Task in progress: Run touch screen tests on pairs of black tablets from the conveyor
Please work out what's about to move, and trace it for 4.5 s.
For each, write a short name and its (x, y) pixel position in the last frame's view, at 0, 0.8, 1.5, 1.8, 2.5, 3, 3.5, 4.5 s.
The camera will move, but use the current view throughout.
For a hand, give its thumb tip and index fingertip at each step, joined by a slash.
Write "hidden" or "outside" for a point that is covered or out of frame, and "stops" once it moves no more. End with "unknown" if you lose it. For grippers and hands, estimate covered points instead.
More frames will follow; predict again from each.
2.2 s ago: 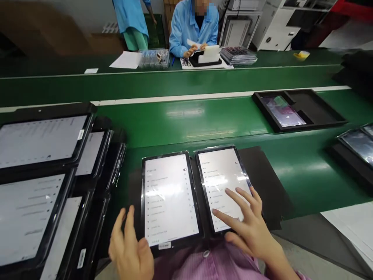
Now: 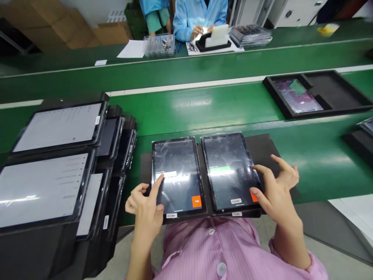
left hand: (163, 213)/(158, 176) (193, 150)/(192, 147) (178, 143)/(180, 139) (184, 135)/(184, 135) (193, 136)/(182, 138) (183, 153)/(184, 136) (194, 151)/(192, 137) (198, 149)/(193, 140)
right hand: (250, 187)/(251, 168) (237, 149)/(230, 142) (235, 135)/(230, 140) (233, 116)/(225, 124) (229, 136)/(231, 132) (230, 143)/(229, 129) (239, 152)/(240, 146) (242, 150)/(242, 147)

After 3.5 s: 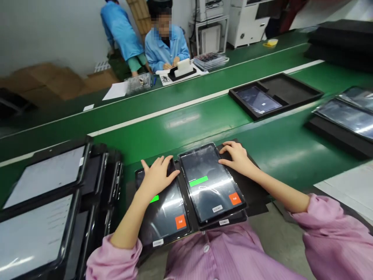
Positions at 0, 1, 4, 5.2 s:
black foam tray with two tablets: (190, 194) (190, 194) (183, 184) (182, 186)
left hand: (176, 170)/(173, 158) (180, 168)/(176, 160) (120, 216)/(128, 206) (113, 204)/(120, 200)
right hand: (219, 161)/(219, 156) (221, 159)/(222, 156) (240, 162)/(238, 156) (235, 147)/(239, 155)

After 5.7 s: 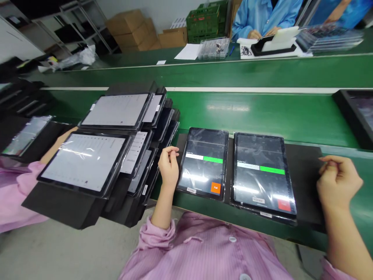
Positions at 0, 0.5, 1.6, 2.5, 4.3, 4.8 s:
black foam tray with two tablets: (238, 171) (238, 171) (238, 171) (238, 171) outside outside
left hand: (173, 152)/(176, 151) (179, 165)/(178, 148) (172, 166)/(174, 157) (227, 139)/(228, 138) (277, 165)/(259, 157) outside
right hand: (327, 166)/(320, 162) (340, 172)/(343, 173) (250, 176)/(240, 175) (281, 152)/(281, 147) (335, 214)/(323, 214) outside

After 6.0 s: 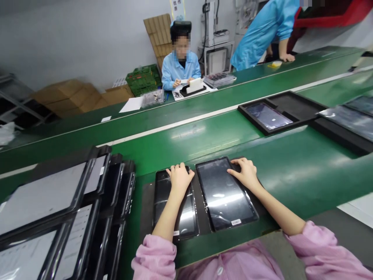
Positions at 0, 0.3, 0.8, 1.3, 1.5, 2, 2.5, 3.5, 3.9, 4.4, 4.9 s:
left hand: (187, 171)/(182, 164) (171, 178)/(164, 173) (136, 232)/(135, 216) (148, 220)/(161, 202) (140, 220)/(146, 196) (148, 219)/(146, 205) (150, 220)/(147, 204) (153, 221)/(141, 203) (155, 221)/(142, 203) (152, 218)/(147, 203) (150, 222)/(153, 206)
right hand: (226, 169)/(229, 164) (238, 167)/(240, 161) (247, 183)/(247, 172) (235, 185)/(229, 176) (245, 185)/(238, 168) (251, 186)/(241, 180) (213, 233)/(208, 220) (225, 220)/(222, 216) (232, 214)/(228, 212) (218, 214)/(213, 205) (246, 203)/(241, 195)

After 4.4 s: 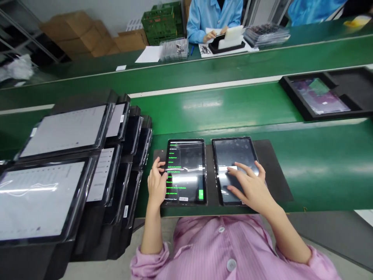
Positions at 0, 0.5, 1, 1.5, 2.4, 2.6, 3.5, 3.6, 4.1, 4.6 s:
left hand: (164, 172)/(159, 158) (164, 175)/(166, 162) (204, 153)/(209, 139) (192, 150)/(196, 143) (194, 143)/(188, 143) (193, 142)/(187, 142) (190, 150)/(190, 139) (191, 150)/(190, 139) (188, 151)/(190, 139) (193, 142)/(192, 138)
right hand: (231, 183)/(227, 174) (263, 180)/(260, 172) (241, 152)/(239, 148) (247, 143)/(243, 146) (230, 133)/(230, 138) (232, 137)/(233, 139) (237, 138)/(236, 133) (237, 138)/(236, 133) (233, 136)/(235, 134) (249, 145)/(247, 140)

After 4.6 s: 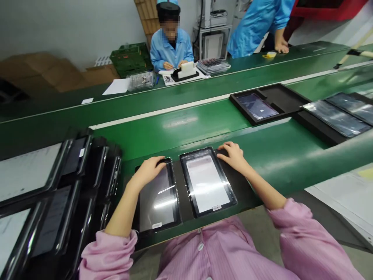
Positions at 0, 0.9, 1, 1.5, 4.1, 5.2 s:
left hand: (165, 163)/(165, 158) (174, 167)/(170, 159) (174, 168)/(168, 160) (165, 203)/(167, 189) unknown
right hand: (215, 155)/(214, 150) (221, 162)/(220, 158) (222, 162)/(220, 158) (224, 169)/(215, 172) (226, 158)/(226, 157) (226, 119)/(228, 121)

